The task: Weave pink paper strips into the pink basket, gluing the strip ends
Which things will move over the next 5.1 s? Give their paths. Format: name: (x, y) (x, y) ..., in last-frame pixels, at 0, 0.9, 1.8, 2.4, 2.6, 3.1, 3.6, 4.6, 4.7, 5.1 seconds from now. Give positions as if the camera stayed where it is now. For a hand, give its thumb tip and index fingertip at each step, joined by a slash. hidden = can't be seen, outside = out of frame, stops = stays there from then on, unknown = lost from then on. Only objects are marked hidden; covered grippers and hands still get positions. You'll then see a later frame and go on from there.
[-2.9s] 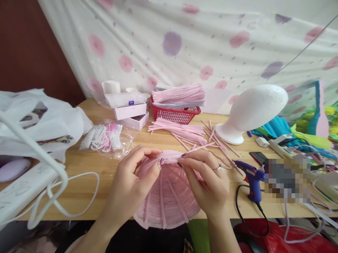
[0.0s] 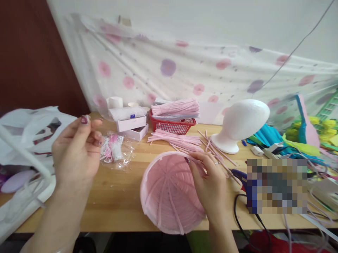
pink woven basket: (172, 192) (180, 182) stops
pink paper strip: (193, 156) (198, 152) (198, 152) (198, 153) (198, 153) (199, 154) stops
left hand: (99, 118)/(93, 122) (117, 129)/(112, 143) (101, 126)/(101, 147) (131, 151)/(130, 141) (133, 154)/(133, 145) (130, 150)/(117, 150) (132, 154)/(119, 144) (114, 134)/(134, 146) (114, 134)/(133, 146) (110, 135)/(125, 145)
right hand: (192, 159)/(189, 156) (198, 158)/(196, 156) stops

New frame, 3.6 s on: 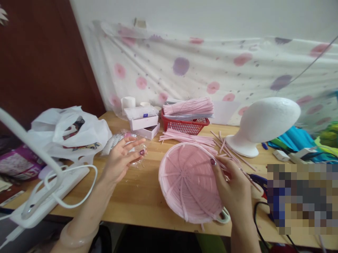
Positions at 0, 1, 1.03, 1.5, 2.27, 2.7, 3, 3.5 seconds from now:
pink woven basket: (191, 183) (190, 183) (190, 183) (191, 183) (173, 182) (173, 184) (173, 178) (166, 173)
pink paper strip: (214, 155) (214, 156) (214, 156) (216, 157) (198, 162) (196, 165) (193, 169) (186, 178)
left hand: (147, 153)/(134, 142) (130, 133)/(147, 145) (130, 133)/(147, 145) (126, 133)/(140, 144) (156, 161)/(157, 147) (164, 170)/(164, 176) (179, 173)/(178, 171) (184, 188)/(174, 163)
right hand: (213, 162)/(211, 158) (213, 161)/(211, 159) (213, 161)/(211, 159) (213, 163)/(213, 158) (199, 168)/(209, 158) (200, 182)/(188, 174) (198, 184)/(199, 166) (198, 202)/(205, 186)

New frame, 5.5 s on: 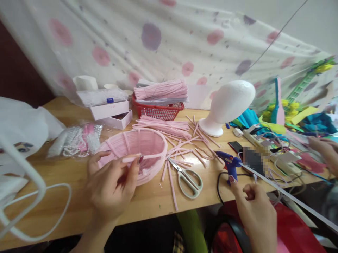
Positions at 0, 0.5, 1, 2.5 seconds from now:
blue hot glue gun: (230, 164) (230, 162) (221, 194) (212, 177)
pink paper strip: (142, 157) (150, 150) (149, 167) (149, 159)
left hand: (135, 159)/(137, 165) (139, 153)/(142, 151) (151, 164)/(147, 163) (153, 157)/(151, 160)
right hand: (228, 178)/(238, 191) (222, 162)/(225, 170) (215, 194)/(201, 200) (199, 170)/(204, 180)

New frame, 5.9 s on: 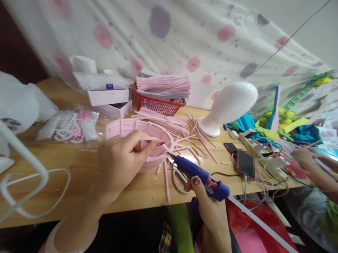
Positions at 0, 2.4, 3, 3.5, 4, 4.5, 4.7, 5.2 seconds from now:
blue hot glue gun: (201, 179) (187, 189) (195, 192) (230, 179) (224, 175) (229, 175) stops
pink paper strip: (152, 139) (150, 140) (149, 139) (151, 143) (153, 151) (154, 155) (154, 156) (152, 158)
left hand: (157, 138)/(147, 145) (152, 139)/(148, 143) (153, 139)/(144, 148) (143, 143)/(151, 144) (145, 149)/(152, 154) (142, 153)/(151, 159) (146, 154)/(154, 162) (147, 156)/(146, 161)
right hand: (188, 172)/(189, 191) (171, 184)/(176, 201) (179, 187)/(183, 201) (220, 169)/(213, 181) (217, 166)/(210, 179) (221, 166)/(216, 179) stops

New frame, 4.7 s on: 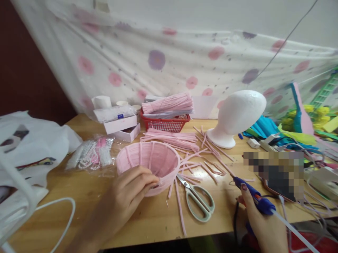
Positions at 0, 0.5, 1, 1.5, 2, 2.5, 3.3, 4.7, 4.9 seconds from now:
blue hot glue gun: (254, 197) (254, 196) (255, 197) (251, 224) (211, 221) (208, 215) (205, 221) (196, 228) (191, 231)
left hand: (151, 180)/(160, 187) (153, 181)/(152, 187) (146, 181)/(154, 186) (145, 180)/(150, 185) (147, 178)/(151, 183) stops
right hand: (243, 186)/(240, 202) (242, 185)/(239, 201) (242, 186)/(239, 202) (242, 209)/(227, 220) (198, 219)/(197, 235) (195, 210)/(192, 223) (188, 218)/(193, 237) (176, 229)/(185, 236) (173, 235)/(187, 243)

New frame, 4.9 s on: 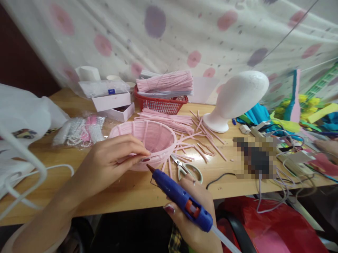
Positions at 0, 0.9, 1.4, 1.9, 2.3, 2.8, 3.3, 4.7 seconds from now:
pink woven basket: (143, 144) (144, 145) (146, 143) (146, 143) (145, 143) (145, 144) (144, 143) (139, 155)
blue hot glue gun: (182, 198) (249, 186) (237, 167) (232, 159) (230, 156) (226, 171) (218, 170) (218, 170)
pink paper strip: (151, 155) (149, 164) (150, 161) (152, 161) (152, 161) (152, 162) (152, 161) (127, 150)
left hand: (142, 152)/(147, 158) (136, 160)/(145, 167) (137, 156)/(146, 163) (140, 157)/(147, 163) (140, 158)/(148, 164) (138, 159)/(148, 164) (141, 156)/(148, 163) (121, 149)/(124, 153)
right hand: (165, 201)/(177, 208) (238, 176)/(228, 186) (229, 158)/(226, 170) (224, 153)/(224, 164) (224, 151)/(222, 162) (217, 167)/(218, 174) (221, 182)/(233, 193) (145, 176)/(166, 131)

